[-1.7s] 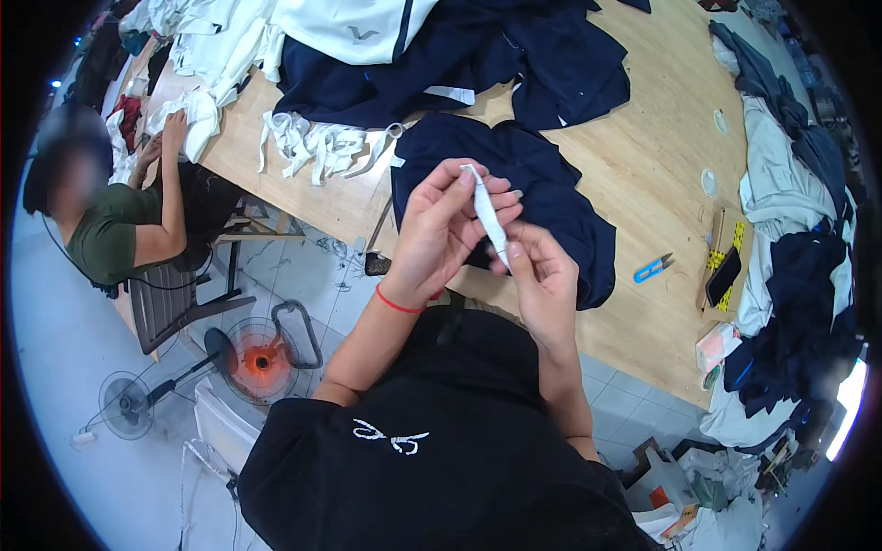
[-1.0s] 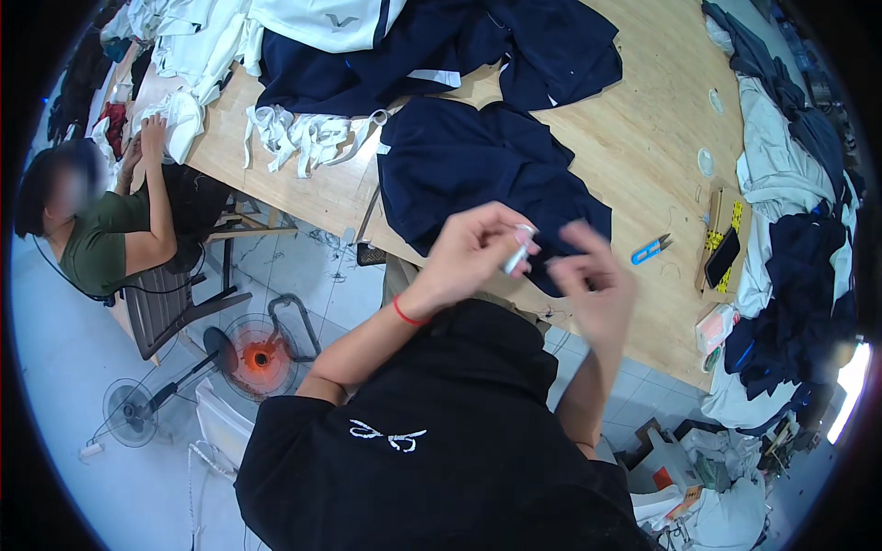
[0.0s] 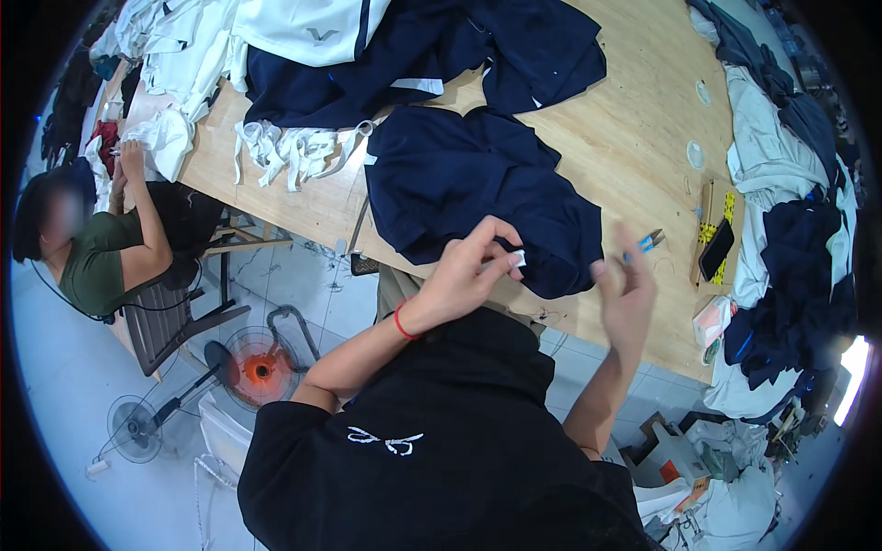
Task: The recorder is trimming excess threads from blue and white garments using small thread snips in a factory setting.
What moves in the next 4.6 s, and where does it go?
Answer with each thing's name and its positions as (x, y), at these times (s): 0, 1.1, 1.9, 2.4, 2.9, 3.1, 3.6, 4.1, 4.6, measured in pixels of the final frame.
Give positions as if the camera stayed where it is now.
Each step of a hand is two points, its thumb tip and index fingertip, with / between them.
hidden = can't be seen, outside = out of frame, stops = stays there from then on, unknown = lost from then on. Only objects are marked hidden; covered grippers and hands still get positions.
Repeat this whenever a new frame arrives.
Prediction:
white fabric drawstring: (518, 258) (570, 298) (594, 283) (587, 271) (527, 205) (520, 184) (448, 148) (488, 176) (505, 206)
navy blue shorts: (477, 186) (484, 190) (511, 174) (471, 215) (442, 223) (447, 223) (472, 211) (488, 224) (520, 218)
left hand: (517, 259)/(515, 246) (461, 219)/(462, 210) (519, 263)/(533, 207) (472, 180)/(491, 176) (504, 194)/(542, 212) (502, 196)/(545, 208) (462, 159)/(469, 176) (496, 188)/(510, 199) (488, 183)/(490, 187)
right hand: (596, 264)/(617, 232) (537, 274)/(560, 261) (552, 256)/(566, 235) (561, 245)/(577, 229) (552, 230)/(528, 171) (547, 226)/(546, 185) (514, 240)/(514, 238) (513, 231)/(512, 200) (516, 241)/(514, 228)

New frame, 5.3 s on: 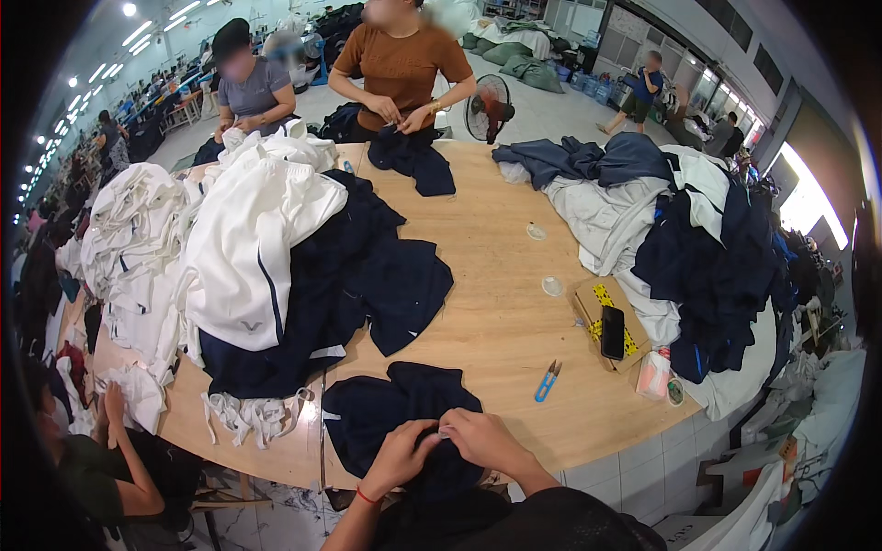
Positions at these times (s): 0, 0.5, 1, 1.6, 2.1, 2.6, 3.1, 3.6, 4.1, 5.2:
white fabric drawstring: (442, 434) (512, 388) (472, 427) (490, 402) (455, 426) (395, 406) (434, 426) (427, 431) (421, 437) (427, 433)
navy blue shorts: (402, 416) (410, 422) (394, 414) (409, 424) (410, 431) (416, 431) (415, 423) stops
left hand: (440, 439)/(434, 423) (393, 416)/(377, 401) (438, 452)/(427, 421) (365, 411)/(383, 400) (397, 418)/(410, 422) (395, 405)/(403, 399) (428, 427)/(432, 419) (427, 431)/(424, 433) (415, 442)/(405, 445) (427, 450)/(428, 443)
right hand: (446, 430)/(450, 427) (496, 391)/(502, 386) (449, 427)/(446, 406) (474, 388)/(465, 386) (438, 414)/(432, 381) (427, 436)/(428, 430) (446, 454)/(441, 448) (430, 456)/(431, 451) (424, 433)/(421, 430) (428, 423)/(430, 426)

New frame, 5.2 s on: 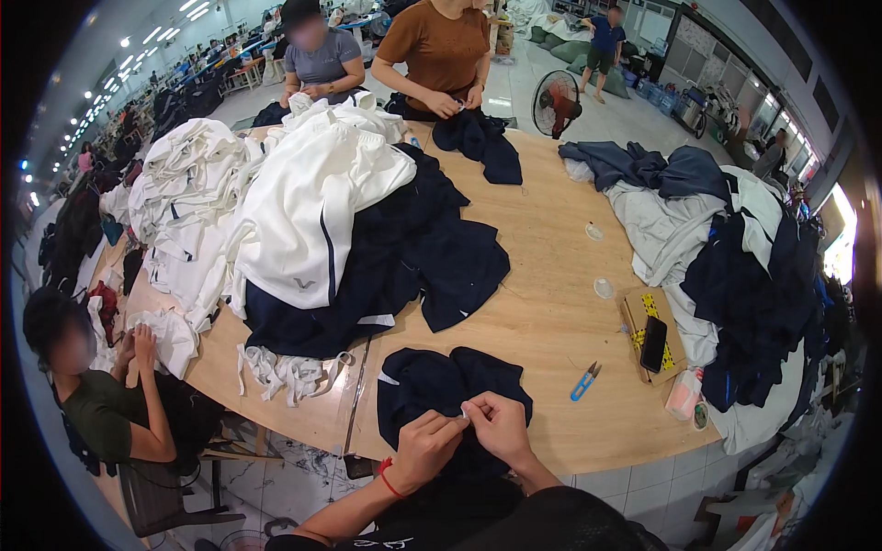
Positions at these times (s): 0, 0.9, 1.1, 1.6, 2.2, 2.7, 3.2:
white fabric drawstring: (464, 413) (464, 426) (452, 423) (464, 422) (495, 514) (477, 389) (364, 357)
navy blue shorts: (453, 397) (454, 399) (453, 405) (452, 401) (454, 423) (433, 428) (379, 417)
left hand: (462, 430)/(465, 423) (455, 422)/(459, 426) (450, 421)/(460, 422) (452, 411)/(441, 420) (458, 521)/(436, 520) (488, 444)/(474, 400) (381, 414)/(353, 382)
right hand: (467, 404)/(468, 407) (455, 438)/(459, 402) (456, 433)/(459, 419) (479, 424)/(490, 422) (529, 502)/(539, 504) (500, 385)/(493, 396) (389, 401)/(389, 355)

